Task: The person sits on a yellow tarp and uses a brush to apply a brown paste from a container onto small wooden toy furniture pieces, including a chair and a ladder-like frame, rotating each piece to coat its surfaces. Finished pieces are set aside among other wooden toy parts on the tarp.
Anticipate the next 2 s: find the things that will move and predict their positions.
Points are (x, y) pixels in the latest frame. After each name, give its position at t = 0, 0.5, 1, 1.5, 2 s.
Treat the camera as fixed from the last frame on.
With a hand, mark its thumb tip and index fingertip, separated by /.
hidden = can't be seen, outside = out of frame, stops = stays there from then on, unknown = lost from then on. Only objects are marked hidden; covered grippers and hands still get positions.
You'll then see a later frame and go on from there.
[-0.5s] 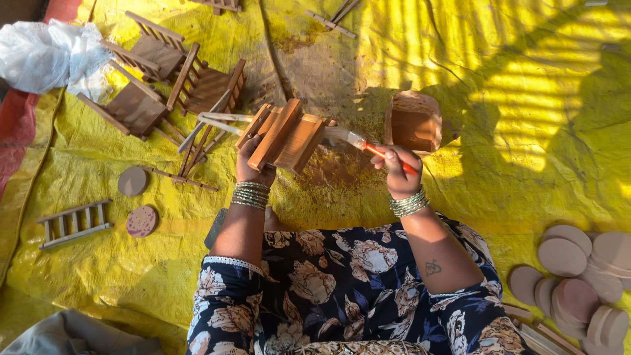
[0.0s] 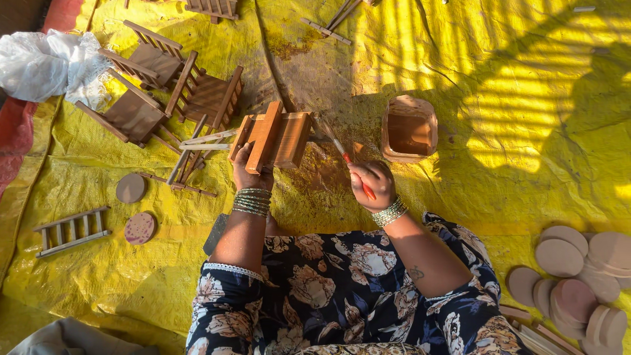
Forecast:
wooden toy cart with pale shafts: (270, 138) (272, 143) (277, 144) (293, 145) (299, 151)
left hand: (244, 146)/(251, 142) (248, 150)/(255, 144) (252, 149)/(258, 144) (284, 152)/(280, 146) (292, 154)/(286, 146)
right hand: (353, 174)/(349, 166) (360, 168)/(356, 161) (371, 159)/(365, 154) (347, 171)/(348, 156) (360, 166)/(360, 155)

